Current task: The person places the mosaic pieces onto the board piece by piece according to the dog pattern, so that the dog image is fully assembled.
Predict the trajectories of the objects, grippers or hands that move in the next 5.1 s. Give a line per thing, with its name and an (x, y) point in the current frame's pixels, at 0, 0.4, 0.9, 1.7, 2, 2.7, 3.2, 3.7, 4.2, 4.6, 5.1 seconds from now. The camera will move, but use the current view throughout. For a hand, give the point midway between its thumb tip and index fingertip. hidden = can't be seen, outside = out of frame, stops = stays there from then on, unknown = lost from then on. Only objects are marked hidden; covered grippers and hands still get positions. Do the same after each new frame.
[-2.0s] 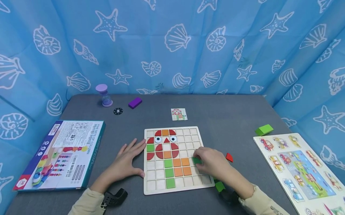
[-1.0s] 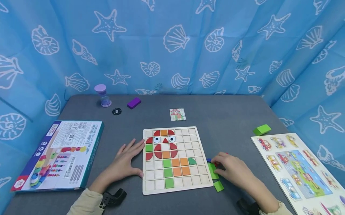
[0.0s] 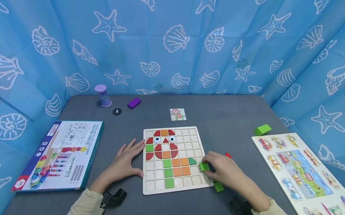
light green square tile: (204, 167) (195, 170) stops
light green square tile: (219, 186) (219, 186) (219, 186) (219, 187) (216, 184) (197, 180) stops
red quarter-circle tile: (228, 155) (228, 155) (228, 155) (228, 155) (228, 155) (228, 155) (228, 155) (228, 156) (227, 156) (224, 153) (185, 136)
right hand: (206, 169) (197, 172) (196, 172) (220, 190) (217, 187) (199, 182) (223, 162) (230, 158) (228, 157) (224, 153) (186, 138)

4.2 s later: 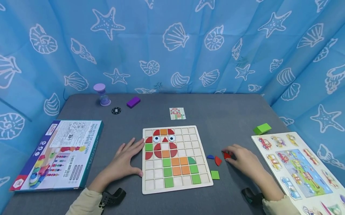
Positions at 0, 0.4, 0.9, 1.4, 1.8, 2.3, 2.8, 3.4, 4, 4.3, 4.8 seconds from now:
light green square tile: (215, 175) (215, 175) (215, 175) (215, 175) (215, 175) (215, 175) (211, 164) (180, 145) stops
red quarter-circle tile: (227, 155) (224, 152) (185, 135) (179, 137) stops
right hand: (228, 156) (224, 153) (185, 138) (179, 139) (184, 138) (214, 170) (211, 166) (182, 146) (205, 150) (220, 163) (219, 161)

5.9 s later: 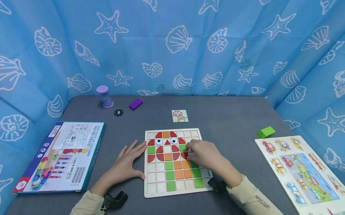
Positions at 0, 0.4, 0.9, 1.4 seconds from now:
right hand: (191, 156) (213, 159) (217, 162) (219, 166)

